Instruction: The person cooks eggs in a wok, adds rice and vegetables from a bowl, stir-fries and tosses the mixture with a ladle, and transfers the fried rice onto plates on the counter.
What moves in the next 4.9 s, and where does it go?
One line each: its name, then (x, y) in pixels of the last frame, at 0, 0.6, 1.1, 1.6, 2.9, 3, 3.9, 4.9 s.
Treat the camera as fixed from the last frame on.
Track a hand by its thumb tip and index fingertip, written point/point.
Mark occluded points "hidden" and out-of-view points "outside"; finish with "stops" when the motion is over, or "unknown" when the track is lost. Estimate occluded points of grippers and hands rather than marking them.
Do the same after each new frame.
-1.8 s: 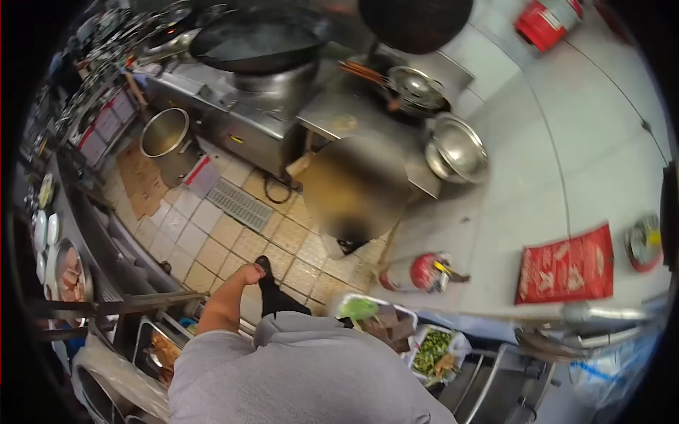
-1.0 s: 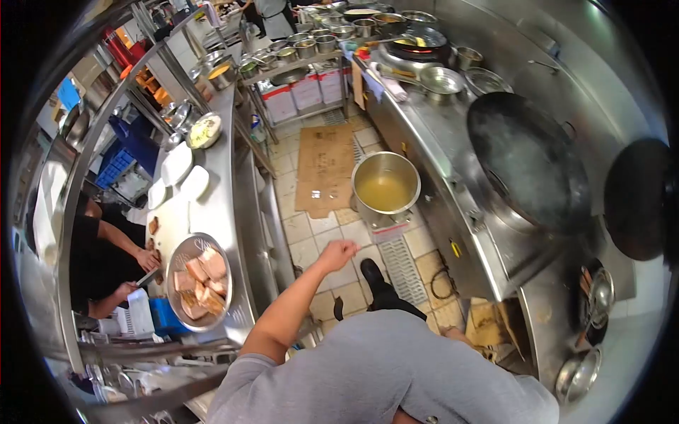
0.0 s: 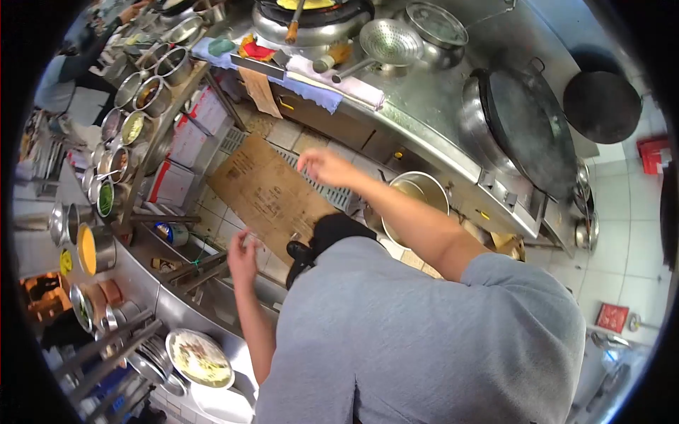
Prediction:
black two-handled wok: (311, 6) (311, 6) (311, 6) outside outside outside outside outside
long metal ladle with wooden grip: (296, 15) (299, 13) outside (295, 0) outside outside outside (323, 9)
left hand: (252, 238)/(250, 232) (222, 176)/(222, 180) (223, 81)/(226, 82) (276, 7)/(276, 8) (271, 10)/(265, 15) (271, 3)/(267, 8) (278, 9)/(278, 6) (193, 195)/(198, 195)
right hand: (315, 171)/(303, 171) (293, 34)/(305, 38) (291, 24)/(302, 20) (288, 13)/(299, 12) outside outside (323, 13)/(334, 6) (321, 27)/(319, 17)

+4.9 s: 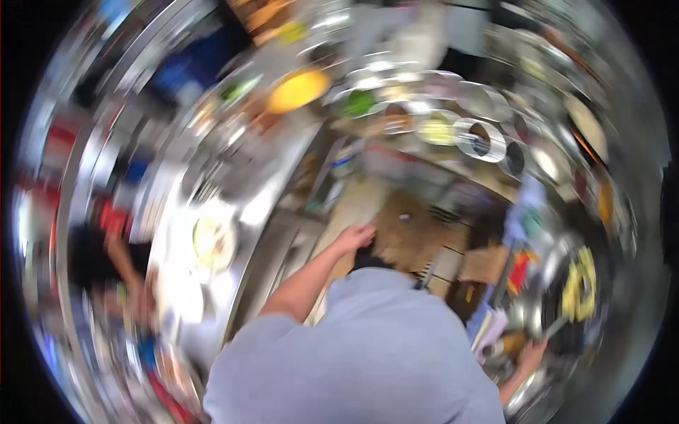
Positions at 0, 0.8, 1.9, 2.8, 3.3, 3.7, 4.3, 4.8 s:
long metal ladle with wooden grip: (557, 325) (571, 331) (566, 353) (600, 345) (595, 336) (587, 331) (571, 310) (594, 313)
shallow steel bowl for rice and vegetables: (214, 240) (304, 224) (624, 286) (433, 167) (228, 233) hidden hidden hidden
left hand: (369, 233)/(370, 234) (297, 259)/(294, 248) (610, 269)/(626, 272) (405, 170)/(408, 173) (250, 237)/(258, 236) (343, 213)/(350, 210) (565, 295)/(568, 294) (563, 292)/(563, 293)
right hand: (534, 339)/(546, 331) (554, 348)/(552, 351) (521, 356)/(528, 367) (572, 367)/(576, 364) (564, 359)/(576, 357) (560, 357)/(570, 353) (539, 332)/(551, 333) (561, 333)/(576, 337)

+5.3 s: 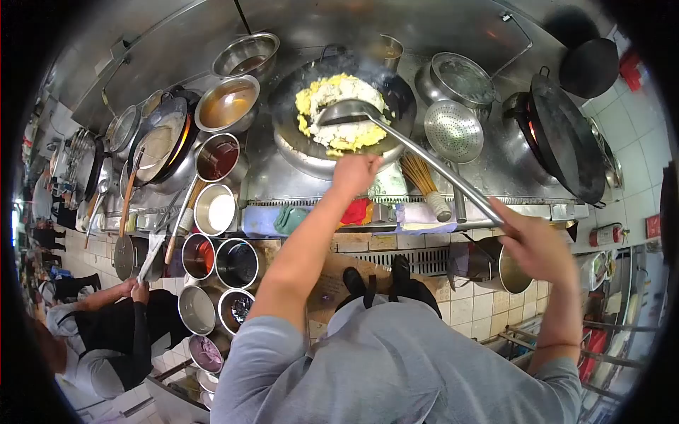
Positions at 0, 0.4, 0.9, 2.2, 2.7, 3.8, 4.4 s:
black two-handled wok: (343, 108) (340, 119) (344, 132) (343, 103) (340, 103) (341, 102) (343, 140)
long metal ladle with wooden grip: (424, 157) (389, 146) (432, 183) (370, 132) (367, 135) (393, 145) (381, 143)
left hand: (383, 161)/(375, 163) (385, 191)/(378, 193) (388, 162)/(377, 163) (357, 157)/(351, 156) (354, 155)/(350, 155) (366, 156)/(358, 159) (380, 206)/(369, 211)
right hand: (509, 242)/(494, 197) (442, 198)/(427, 171) (504, 231)/(482, 198) (408, 172)/(405, 155) (412, 185)/(409, 166) (440, 225)/(438, 193) (423, 203)/(419, 173)

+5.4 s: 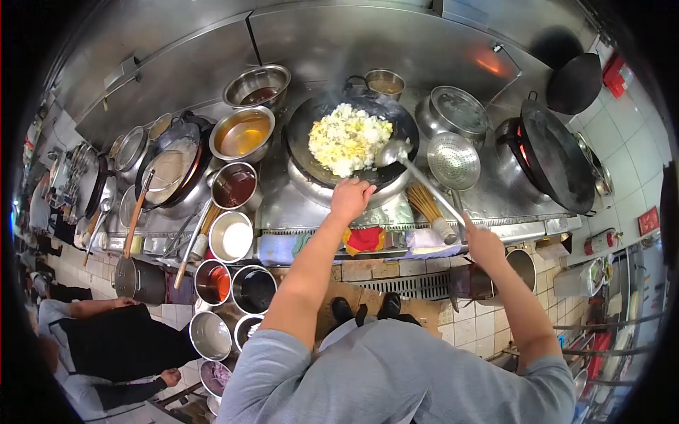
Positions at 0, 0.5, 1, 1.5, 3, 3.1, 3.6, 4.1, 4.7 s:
black two-handled wok: (352, 138) (354, 137) (357, 135) (360, 150) (354, 130) stops
long metal ladle with wooden grip: (428, 184) (410, 164) (410, 176) (393, 164) (380, 100) (376, 104) (379, 102) (423, 108) (397, 111)
left hand: (374, 187)/(364, 191) (373, 188)/(366, 188) (379, 190)/(371, 193) (389, 223)/(381, 225) (377, 188)/(369, 189) (377, 185)/(369, 185) (377, 188)/(366, 189) (358, 257)/(352, 266) (353, 258)/(346, 253)
right hand: (468, 235)/(466, 214) (441, 200)/(437, 185) (460, 245)/(455, 215) (435, 213)/(425, 190) (402, 46)/(405, 64) (371, 44)/(380, 60) (389, 50)/(397, 63) (422, 56)/(432, 69) (416, 71)/(422, 85)

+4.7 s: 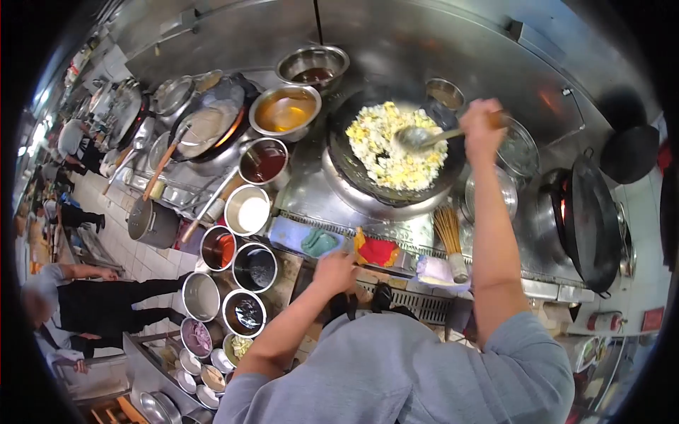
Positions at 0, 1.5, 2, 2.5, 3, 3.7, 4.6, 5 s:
black two-handled wok: (396, 146) (400, 139) (387, 182) (389, 196) (381, 186) (389, 171) (392, 167) (396, 146)
long metal ladle with wooden grip: (443, 136) (437, 153) (429, 172) (435, 196) (460, 215) (417, 184) (428, 142) (434, 124)
left hand: (358, 269)/(353, 261) (408, 205)/(398, 209) (401, 260)/(389, 263) (409, 274)/(392, 275) (421, 249)/(406, 249) (405, 251)/(393, 253) (409, 247)/(397, 250) (415, 235)/(414, 222)
right hand: (476, 98)/(478, 115) (468, 111)/(475, 124) (473, 119)/(474, 137) (483, 126)/(487, 144) (534, 139)/(538, 157) (475, 154)/(477, 165) (490, 101)/(489, 118) (491, 68)/(487, 89)

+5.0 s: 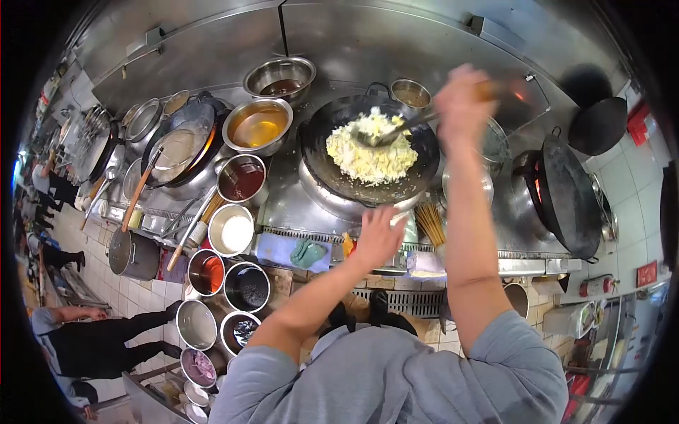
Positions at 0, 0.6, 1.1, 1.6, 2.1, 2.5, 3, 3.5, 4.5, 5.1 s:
black two-handled wok: (370, 148) (370, 148) (374, 150) (369, 152) (369, 150) (371, 148) (372, 149) (369, 146) (373, 181) (372, 161)
long metal ladle with wooden grip: (414, 123) (397, 144) (431, 141) (405, 123) (393, 112) (425, 120) (433, 122) (406, 120) (430, 143) (410, 168)
red and yellow cloth: (349, 246) (353, 263) (375, 204) (383, 211) (382, 212) (379, 211) (388, 211) (389, 210) (412, 240) (400, 227)
left hand: (404, 232)/(401, 219) (327, 250)/(337, 246) (394, 218)/(390, 204) (384, 219)/(375, 214) (388, 208)/(373, 206) (386, 209)/(372, 207) (394, 205)/(377, 212) (391, 207)/(378, 207) (416, 234)/(397, 237) (405, 222)/(388, 223)
right hand: (464, 66)/(461, 85) (402, 118)/(414, 137) (446, 82)/(459, 105) (409, 53)/(416, 66) (396, 48)/(404, 60) (430, 54)/(433, 68) (459, 71)/(458, 88) (412, 68)/(419, 85) (460, 51)/(464, 69) (445, 100)/(450, 115)

